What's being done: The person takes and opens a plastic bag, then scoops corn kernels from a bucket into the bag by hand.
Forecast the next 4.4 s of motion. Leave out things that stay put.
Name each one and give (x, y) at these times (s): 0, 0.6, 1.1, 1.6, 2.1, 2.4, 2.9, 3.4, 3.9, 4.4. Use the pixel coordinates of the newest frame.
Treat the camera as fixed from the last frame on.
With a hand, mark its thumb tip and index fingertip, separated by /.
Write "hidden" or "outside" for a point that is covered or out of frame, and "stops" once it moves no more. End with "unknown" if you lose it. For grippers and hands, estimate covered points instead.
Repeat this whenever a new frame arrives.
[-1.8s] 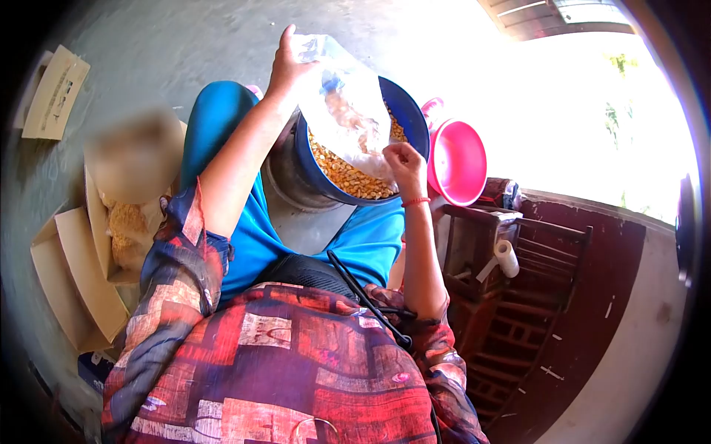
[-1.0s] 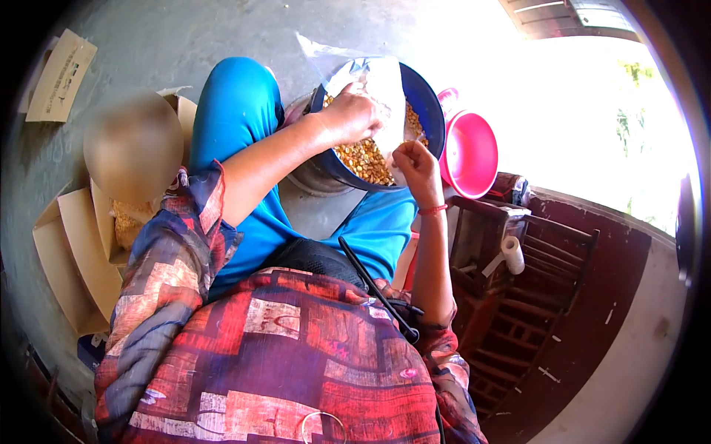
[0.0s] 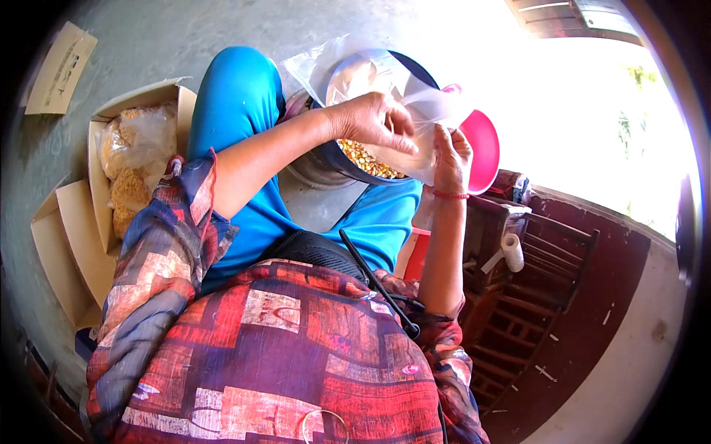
clear plastic bag: (383, 98) (411, 86) (410, 87) (398, 71) (423, 91) (411, 87) (416, 99) (413, 101) (437, 81) (394, 95)
left hand: (404, 152)/(406, 136) (396, 45)/(398, 49) (426, 100)/(427, 57) (368, 27)/(377, 14) (389, 45)/(384, 36) (379, 33)/(387, 30) (407, 41)/(398, 47) (398, 48)/(390, 44) (398, 38)/(396, 25) (393, 47)/(379, 36)
right hand: (438, 125)/(433, 127) (468, 121)/(465, 125) (449, 82)/(454, 84) (469, 94)/(463, 88) (501, 111)/(499, 90) (484, 131)/(472, 112) (460, 155)/(477, 117) (461, 121)/(462, 106) (494, 108)/(515, 85) (435, 103)/(437, 83)

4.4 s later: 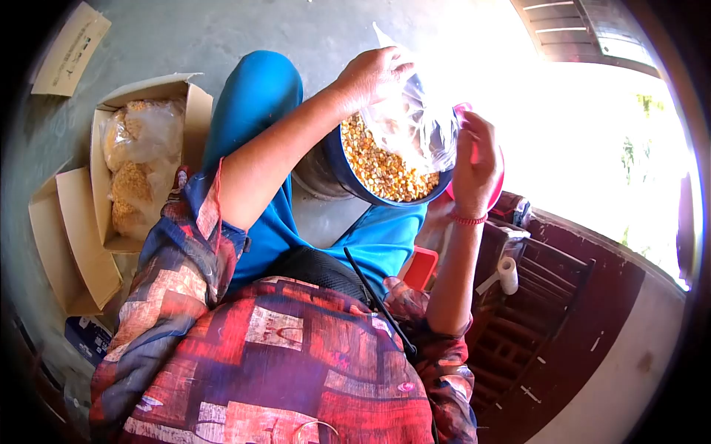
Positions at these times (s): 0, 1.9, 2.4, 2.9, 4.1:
clear plastic bag: (413, 122) (458, 100) (432, 74) (438, 81) (453, 126)
left hand: (418, 71)/(404, 56) (407, 82)/(453, 82) (412, 58)/(435, 22) (418, 57)/(433, 15) (442, 105)/(479, 86)
right hand: (454, 135)/(459, 116) (522, 95)/(529, 73) (430, 90)/(446, 70) (396, 115)/(387, 113) (387, 141)/(384, 143)

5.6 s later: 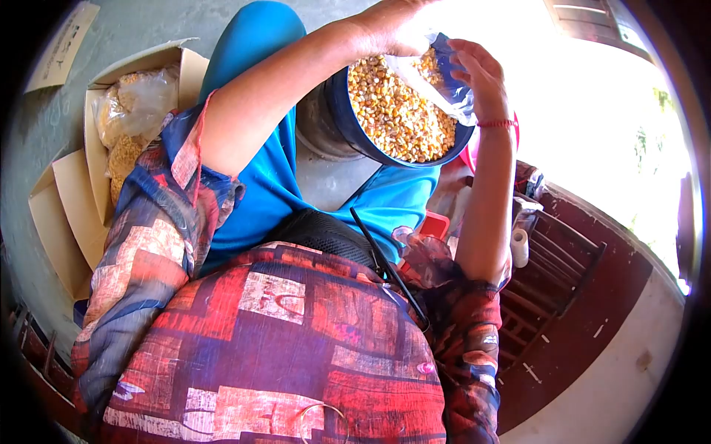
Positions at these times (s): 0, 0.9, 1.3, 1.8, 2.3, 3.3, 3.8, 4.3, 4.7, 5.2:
handful of corn kernels: hidden (374, 105) (382, 126) (489, 83) (456, 93) (395, 116) (476, 77) (422, 102) (380, 124) (399, 113)
left hand: (440, 27)/(469, 10) (450, 30)/(477, 13) (444, 34)/(478, 24) (441, 37)/(472, 31) (441, 33)/(472, 27) (443, 32)/(474, 29) (448, 35)/(480, 31) (438, 37)/(474, 31) (436, 36)/(469, 31) (441, 39)/(469, 35)
right hand: (462, 52)/(451, 44) (365, 119)/(365, 105) (377, 124)/(376, 124) (499, 66)/(487, 66) (463, 64)/(448, 67) (388, 105)/(385, 113) (487, 52)/(475, 50) (373, 119)/(365, 109) (371, 135)/(369, 129) (398, 94)/(388, 102)

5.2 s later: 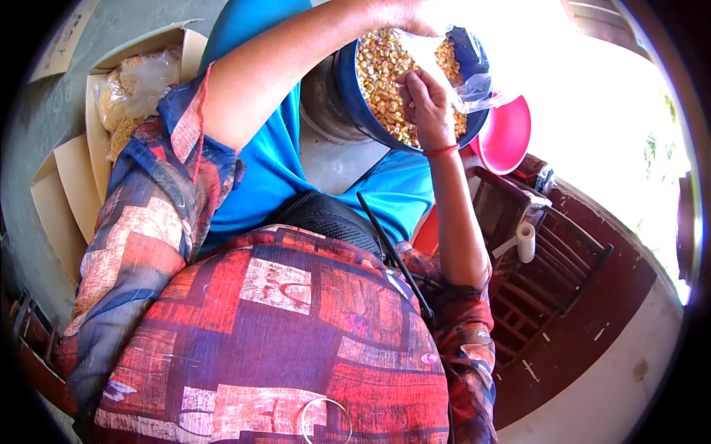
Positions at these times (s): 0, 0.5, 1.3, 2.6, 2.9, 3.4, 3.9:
handful of corn kernels: (411, 95) (485, 59) (387, 111) (466, 47) (444, 65) (409, 97) (411, 94)
right hand: (410, 76)/(400, 84) (501, 36)/(490, 32) (383, 119)/(373, 105) (492, 28)/(480, 29) (465, 70)/(451, 80) (396, 97)/(402, 87) (412, 75)/(398, 71)

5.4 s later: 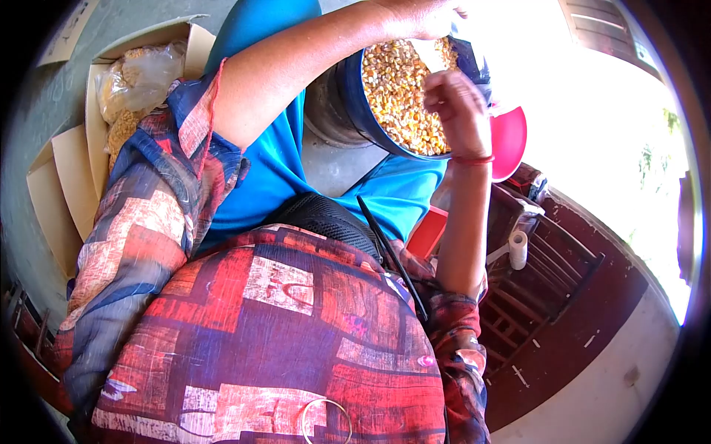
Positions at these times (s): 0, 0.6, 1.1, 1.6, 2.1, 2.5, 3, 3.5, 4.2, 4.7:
clear plastic bag: (444, 53) (449, 69) (451, 67) (444, 67) (438, 54) (450, 70) (448, 67) (441, 61) (443, 68) (445, 73)
handful of corn kernels: hidden (385, 108) (419, 104) (492, 74) (432, 93) (388, 111) (409, 108) (467, 105) (491, 77) hidden
left hand: (467, 26)/(477, 20) (435, 27)/(442, 33) (436, 29)/(450, 29) (434, 28)/(453, 26) (435, 29)/(457, 24) (437, 26)/(460, 23) (435, 28)/(458, 27) (432, 31)/(456, 30) (433, 32)/(459, 25) (433, 32)/(450, 32)
right hand: (450, 78)/(433, 81) (374, 110)/(370, 103) (424, 81)/(412, 95) (502, 50)/(490, 57) (445, 73)/(431, 77) (378, 117)/(371, 110) (409, 87)/(401, 100) (477, 79)/(464, 87) (509, 61)/(496, 76) (378, 102)/(374, 92)

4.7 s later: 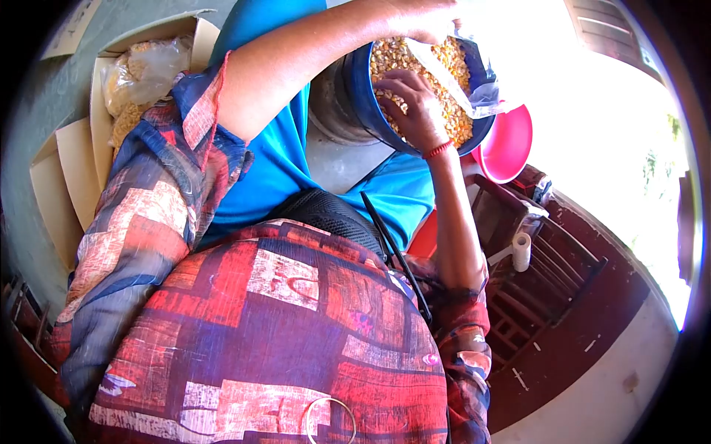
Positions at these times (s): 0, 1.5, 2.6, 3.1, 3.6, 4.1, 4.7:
handful of corn kernels: hidden (499, 88) (394, 110) (402, 114) (424, 107) (495, 103) (486, 68)
right hand: (385, 99)/(381, 89) (513, 68)/(504, 73) (381, 108)/(378, 102) (391, 105)/(383, 107) (428, 83)/(418, 90) (506, 83)/(495, 83) (511, 62)/(497, 51)

